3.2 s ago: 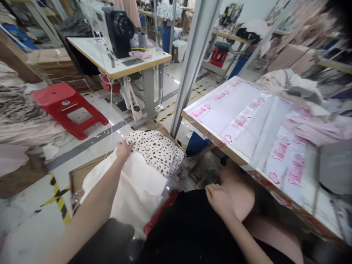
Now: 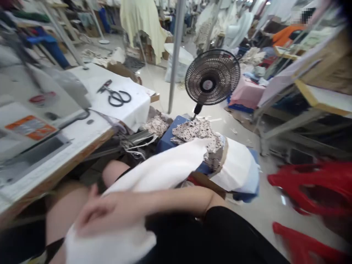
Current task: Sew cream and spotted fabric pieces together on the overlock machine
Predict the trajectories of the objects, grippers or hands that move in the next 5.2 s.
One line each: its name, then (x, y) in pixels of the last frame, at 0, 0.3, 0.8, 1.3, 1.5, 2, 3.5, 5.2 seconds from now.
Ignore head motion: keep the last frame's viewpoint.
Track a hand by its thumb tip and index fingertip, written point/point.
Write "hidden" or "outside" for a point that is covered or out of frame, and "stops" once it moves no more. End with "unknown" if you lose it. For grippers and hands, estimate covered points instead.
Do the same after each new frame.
cream fabric piece: (140, 185) (110, 214) (109, 230) (78, 214) (31, 258) outside hidden outside

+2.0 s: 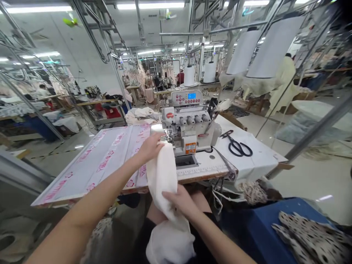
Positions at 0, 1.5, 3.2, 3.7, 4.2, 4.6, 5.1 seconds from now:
cream fabric piece: (165, 192) hidden (163, 165) stops
spotted fabric piece with ears: hidden hidden outside outside (266, 217) (206, 218) (201, 239)

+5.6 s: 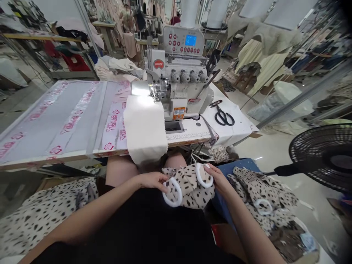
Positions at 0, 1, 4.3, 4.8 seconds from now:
spotted fabric piece with ears: (188, 186) (179, 184) (115, 150) (115, 150)
left hand: (169, 194)/(173, 188) (161, 170)/(160, 168) unknown
right hand: (204, 167)/(204, 170) (202, 182)/(203, 185) (157, 149)/(142, 139) (158, 148)/(143, 138)

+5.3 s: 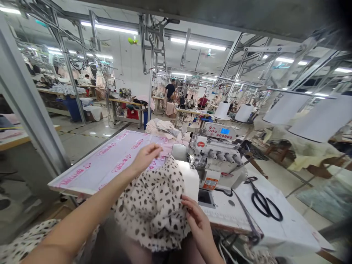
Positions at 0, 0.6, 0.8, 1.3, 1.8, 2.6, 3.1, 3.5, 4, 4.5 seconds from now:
cream fabric piece: (189, 182) (189, 182) (189, 182) hidden hidden hidden (168, 168) (169, 167) (168, 167) (166, 169)
spotted fabric piece with ears: (154, 205) (160, 193) (159, 188) (174, 206) (177, 199) (181, 200) (179, 205) stops
right hand: (188, 213)/(181, 203) (183, 198)/(181, 190) (179, 192)/(176, 186) (195, 214)/(193, 218) (183, 223)/(181, 229) (185, 219)/(181, 228) (185, 220)/(184, 232) (183, 219)/(183, 230) (186, 217)/(183, 227) (187, 217)/(186, 219)

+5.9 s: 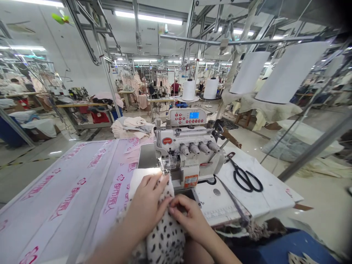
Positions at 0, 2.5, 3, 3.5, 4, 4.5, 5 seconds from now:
cream fabric piece: (139, 179) hidden outside outside outside outside outside
spotted fabric piece with ears: (159, 229) (145, 221) (133, 217) (134, 231) (143, 235) (146, 230) (147, 247)
left hand: (166, 194)/(169, 176) (143, 154)/(140, 149) (109, 208)/(108, 187) outside outside outside outside
right hand: (171, 209)/(172, 209) (166, 230)/(165, 225) outside/(159, 233) outside outside outside outside

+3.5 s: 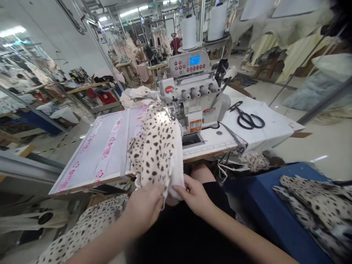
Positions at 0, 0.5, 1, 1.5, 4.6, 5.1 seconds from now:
cream fabric piece: (177, 169) (182, 176) (184, 176) (186, 161) (184, 166) (180, 156)
spotted fabric piece with ears: (154, 150) (160, 151) (161, 149) (162, 151) (155, 136) (155, 129)
left hand: (158, 190)/(164, 185) (171, 195)/(173, 189) (171, 195)/(172, 194) (174, 198)/(180, 198) unknown
right hand: (175, 186)/(173, 182) (180, 200)/(182, 206) (184, 216)/(182, 215) (181, 198)/(186, 212) (188, 159)/(187, 165) (184, 148)/(182, 154)

